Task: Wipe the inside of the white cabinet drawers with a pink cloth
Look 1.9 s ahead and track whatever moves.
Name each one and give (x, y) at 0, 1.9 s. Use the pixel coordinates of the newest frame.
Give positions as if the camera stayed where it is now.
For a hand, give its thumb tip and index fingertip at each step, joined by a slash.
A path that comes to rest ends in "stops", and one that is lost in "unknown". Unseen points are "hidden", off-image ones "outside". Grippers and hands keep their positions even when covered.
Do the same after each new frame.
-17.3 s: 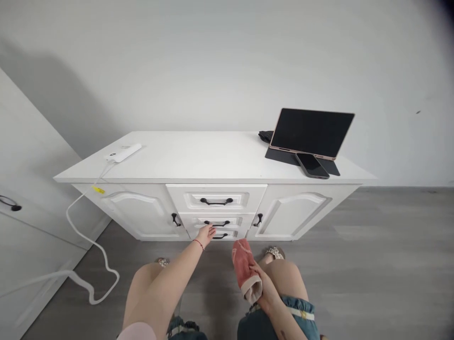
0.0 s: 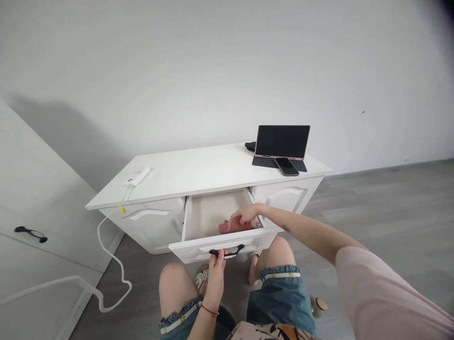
pink patterned cloth: (237, 225) (218, 250)
left hand: (223, 250)/(223, 251) (224, 260)/(221, 261)
right hand: (245, 225)/(232, 227) (219, 260)/(217, 256)

